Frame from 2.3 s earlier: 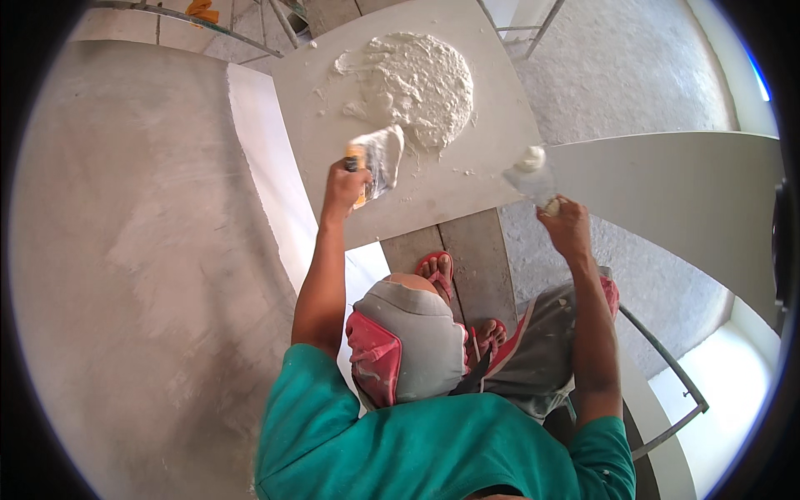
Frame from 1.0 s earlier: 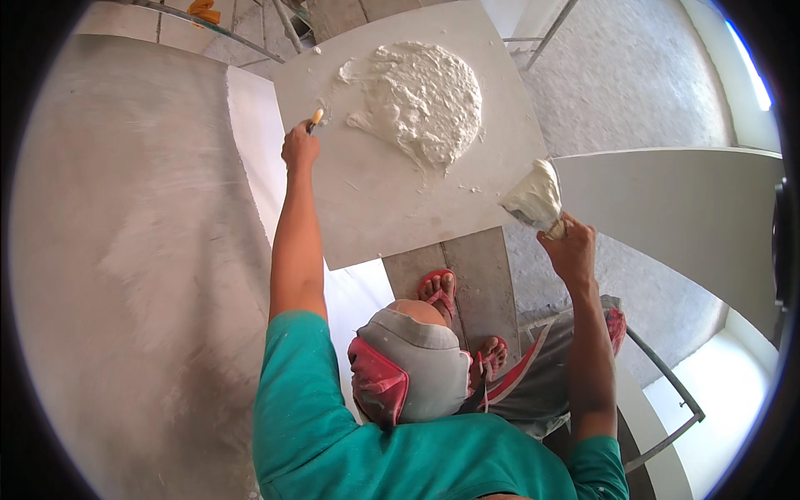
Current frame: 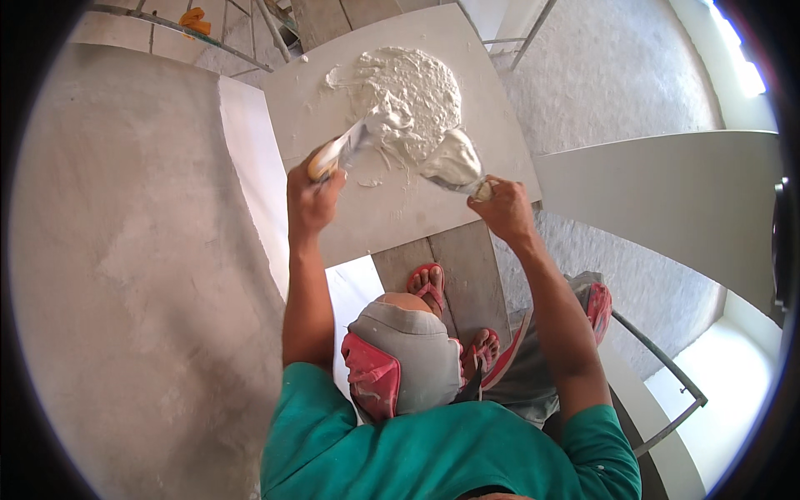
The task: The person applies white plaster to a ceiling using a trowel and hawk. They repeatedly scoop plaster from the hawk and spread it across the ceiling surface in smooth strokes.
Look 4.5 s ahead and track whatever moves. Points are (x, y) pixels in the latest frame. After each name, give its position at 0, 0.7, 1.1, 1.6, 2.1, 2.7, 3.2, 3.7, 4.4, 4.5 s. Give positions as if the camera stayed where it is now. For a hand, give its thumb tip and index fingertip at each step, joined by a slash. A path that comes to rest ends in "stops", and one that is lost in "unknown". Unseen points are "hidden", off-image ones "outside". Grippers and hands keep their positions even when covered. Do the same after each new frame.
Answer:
wide skimming blade with yellow and black grip: (342, 147) (377, 216) (331, 157) (388, 173) (273, 173) (105, 194) (56, 281) (112, 390) (178, 486) (193, 490)
small metal putty knife: (456, 169) (514, 183) (447, 179) (440, 151) (421, 82) (149, 83) (109, 81) (63, 188) (50, 304) hidden
left hand: (345, 171)/(347, 148) (361, 217)/(373, 210) (331, 193)/(312, 157) (378, 186)/(380, 155) (260, 194)/(260, 173) (91, 263)/(113, 196) (68, 361)/(66, 297) (126, 438)/(121, 389) outside/(203, 497) outside/(213, 496)
right hand: (471, 200)/(479, 194) (518, 216)/(524, 211) (464, 206)/(470, 201) (456, 182)/(464, 177) (441, 152)/(459, 130) (153, 110)/(156, 44) (143, 24)/(101, 24) (63, 173)/(45, 152) (80, 344)/(62, 327) (70, 351)/(56, 332)

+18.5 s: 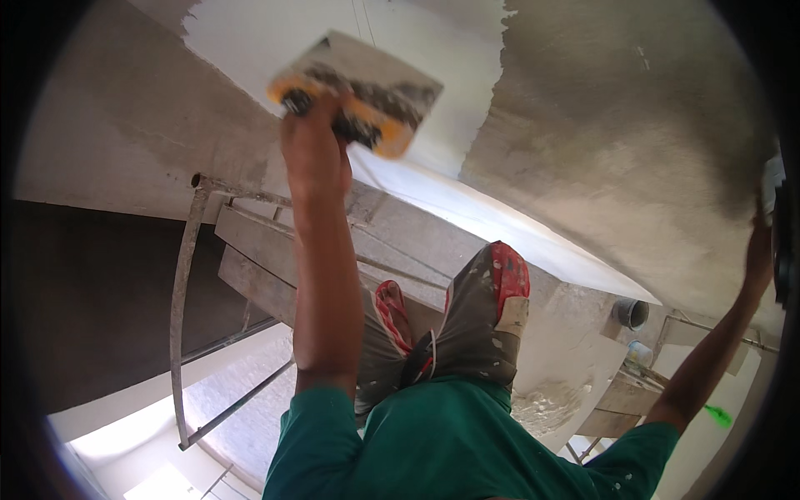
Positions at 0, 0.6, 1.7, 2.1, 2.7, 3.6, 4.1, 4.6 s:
wide skimming blade with yellow and black grip: (358, 92) (377, 164) (367, 139) (398, 178) (461, 220) (426, 203) (433, 198) (434, 179)
small metal putty knife: (769, 187) (469, 192) (439, 171) (452, 171) (490, 178) hidden hidden hidden
left hand: (349, 89)/(340, 75) (383, 196)/(381, 180) (366, 166)/(361, 154) (399, 202)/(401, 181) (438, 227)/(435, 207) (423, 209)/(419, 205) (431, 202)/(428, 201) (434, 179)/(431, 178)
right hand: (738, 212)/(747, 201) (496, 220)/(506, 210) (448, 202)/(458, 195) (476, 205)/(484, 198) (499, 202)/(508, 176) unknown

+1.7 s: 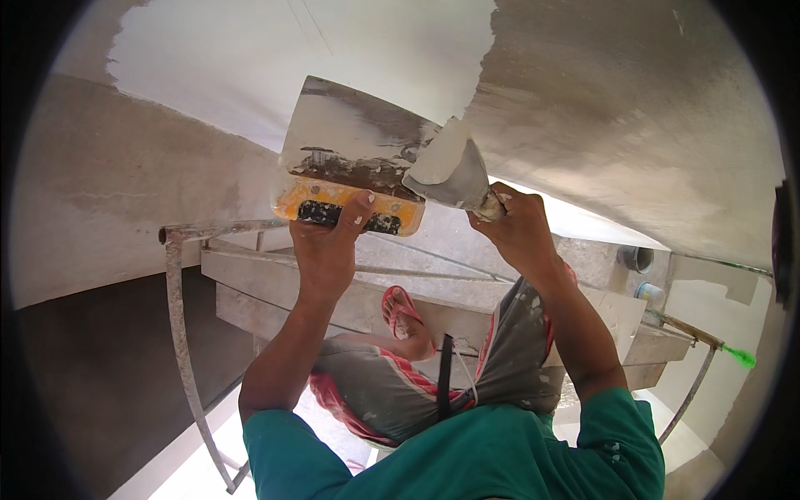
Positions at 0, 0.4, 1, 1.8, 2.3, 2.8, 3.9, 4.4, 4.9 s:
wide skimming blade with yellow and black grip: (356, 156) (408, 200) (507, 259) (429, 193) (434, 183) (434, 166) (413, 194) (428, 183) (434, 170)
small metal putty knife: (454, 175) (478, 181) (528, 185) hidden hidden hidden (754, 168) hidden hidden
left hand: (363, 197)/(352, 178) (414, 231)/(412, 203) (481, 277)/(471, 246) (426, 200)/(421, 196) (432, 189)/(428, 188) (434, 167)/(431, 165) (412, 200)/(405, 195) (429, 185)/(427, 186) (435, 170)/(430, 168)
right hand: (472, 216)/(482, 203) (513, 222)/(521, 210) (538, 212)/(551, 182) unknown

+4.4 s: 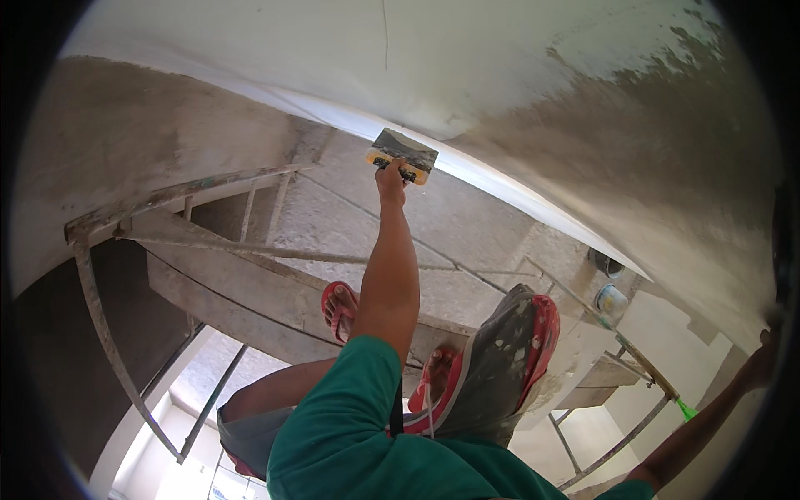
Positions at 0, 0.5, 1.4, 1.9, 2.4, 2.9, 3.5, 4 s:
wide skimming blade with yellow and black grip: (401, 155) (413, 144) (392, 195) (388, 152) (394, 138) hidden (369, 161) (380, 133)
left hand: (401, 157)/(399, 158) (414, 144)/(408, 139) (372, 208)/(351, 170) (384, 153)/(383, 155) (393, 136)/(388, 134) unknown

